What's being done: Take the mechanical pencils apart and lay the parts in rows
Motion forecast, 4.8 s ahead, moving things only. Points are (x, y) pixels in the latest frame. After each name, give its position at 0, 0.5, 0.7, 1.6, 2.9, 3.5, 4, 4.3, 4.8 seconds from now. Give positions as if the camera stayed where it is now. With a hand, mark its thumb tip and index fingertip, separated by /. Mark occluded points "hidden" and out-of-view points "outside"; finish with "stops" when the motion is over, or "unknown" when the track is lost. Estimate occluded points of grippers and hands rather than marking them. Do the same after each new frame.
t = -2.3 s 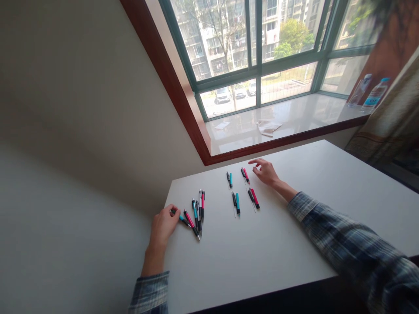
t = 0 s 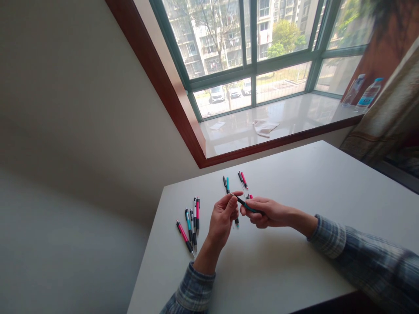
teal mechanical pencil: (249, 208) (247, 209) (247, 209) (249, 208) (256, 193) (264, 183) (257, 171) (254, 164) (255, 165)
small silver cone tip: hidden hidden hidden hidden (241, 200) (247, 184) hidden hidden hidden
left hand: (237, 197)/(242, 192) (235, 200)/(240, 197) (235, 200)/(237, 196) (237, 200)/(237, 196) (243, 200)/(245, 198) (242, 201)/(242, 192) (241, 204)/(246, 200) stops
right hand: (247, 201)/(245, 214) (246, 204)/(243, 216) (244, 208)/(242, 215) (244, 201)/(241, 211) (242, 200)/(243, 201) (250, 184)/(250, 184) (258, 175)/(258, 176) (251, 168)/(252, 169) (251, 168)/(252, 168)

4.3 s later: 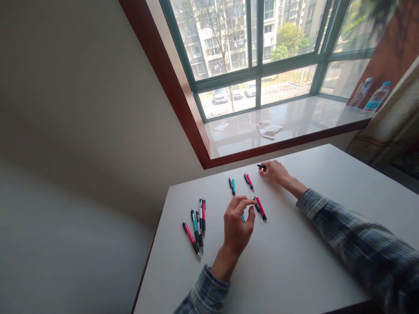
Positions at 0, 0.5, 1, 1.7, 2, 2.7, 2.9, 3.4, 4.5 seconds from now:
teal mechanical pencil: (263, 167) (264, 168) (269, 193) (262, 213) (260, 213) (268, 218) (267, 216) (259, 209) (265, 209)
left hand: (252, 208)/(259, 203) (253, 209)/(261, 205) (250, 198)/(250, 191) (253, 203)/(266, 202) (251, 201)/(260, 212) (254, 204)/(254, 204) (253, 202)/(255, 194) (259, 203)/(251, 206) (254, 201)/(251, 199)
right hand: (260, 170)/(261, 171) (260, 171)/(261, 170) (262, 186)/(252, 188) (265, 213)/(266, 224) (261, 213)/(261, 222) (260, 209)/(257, 219) (260, 209)/(257, 215) (254, 215)/(260, 213) (259, 202)/(254, 209)

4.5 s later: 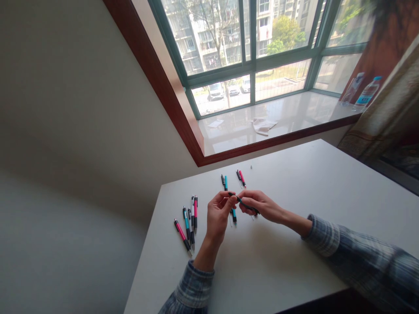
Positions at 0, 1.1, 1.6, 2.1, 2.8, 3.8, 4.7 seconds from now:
teal mechanical pencil: (247, 205) (244, 202) (245, 201) (250, 203) (254, 197) (261, 171) (260, 172)
black pencil grip section: (232, 194) (231, 195) (227, 193) (218, 191) (235, 195) (253, 170) (253, 170)
thin white refill tube: hidden hidden hidden (241, 199) (246, 190) hidden hidden
left hand: (237, 197)/(235, 196) (237, 197)/(236, 196) (227, 193)/(228, 189) (218, 192)/(219, 188) (240, 198)/(235, 189) (239, 199)/(241, 195) (239, 199)/(242, 194)
right hand: (241, 198)/(237, 205) (241, 198)/(240, 202) (238, 204)/(236, 207) (236, 209)/(237, 208) (238, 203)/(239, 202) (256, 175)/(258, 175) (255, 173)/(258, 175)

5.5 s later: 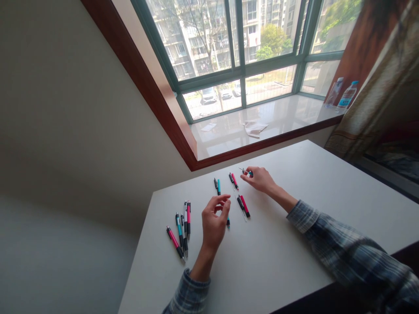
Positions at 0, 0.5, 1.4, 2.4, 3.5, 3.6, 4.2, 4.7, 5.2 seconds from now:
teal mechanical pencil: (250, 174) (247, 179) (240, 191) (252, 183) (252, 182) (252, 182) (254, 182) (240, 196) (242, 193)
thin white refill tube: (242, 169) (223, 192) (217, 194) (242, 180) (248, 181) (248, 181) hidden hidden hidden
left hand: (231, 200)/(231, 196) (222, 195)/(220, 187) (203, 190)/(203, 191) (211, 195)/(212, 196) (214, 195)/(215, 197) (215, 195)/(215, 197) (218, 195)/(217, 192) (226, 196)/(228, 191) (227, 196)/(230, 192)
right hand: (242, 175)/(246, 177) (228, 194)/(229, 205) (227, 194)/(229, 197) (249, 185)/(252, 187) (250, 185)/(251, 186) (250, 185)/(251, 186) (249, 183)/(253, 184) (226, 202)/(229, 203) (227, 199)/(229, 200)

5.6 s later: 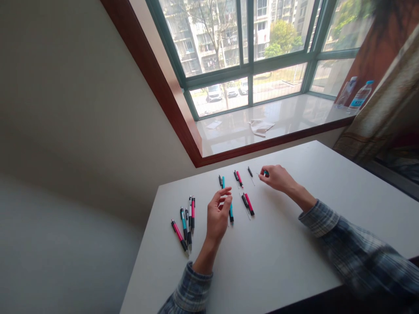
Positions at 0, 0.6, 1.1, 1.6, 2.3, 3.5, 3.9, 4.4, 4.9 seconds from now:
teal mechanical pencil: (266, 174) (262, 179) (262, 178) (261, 178) (241, 195) (254, 165) (257, 174) (259, 172) (255, 175)
right hand: (259, 176)/(261, 178) (256, 181)/(259, 182) (257, 181)/(258, 182) (257, 179)/(255, 180) (240, 194)/(231, 186) (258, 167)/(260, 166) (264, 179)/(262, 177) (263, 177)/(261, 177) (258, 182)/(257, 181)

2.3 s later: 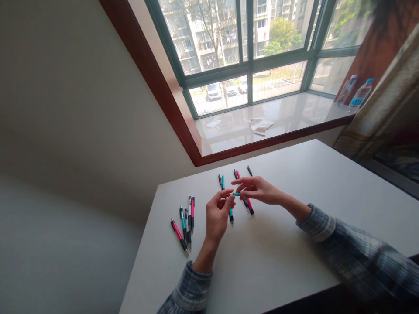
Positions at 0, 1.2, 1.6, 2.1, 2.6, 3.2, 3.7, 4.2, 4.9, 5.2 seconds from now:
teal mechanical pencil: (240, 194) (254, 165) (256, 173) stops
right hand: (240, 194)/(231, 185) (258, 166)/(260, 165) (263, 178)/(262, 176) (262, 177)/(261, 176) (258, 181)/(256, 181) (257, 176)/(257, 175) (256, 174)/(250, 174) (248, 176)/(244, 177) (250, 176)/(247, 176) (250, 175)/(247, 175)

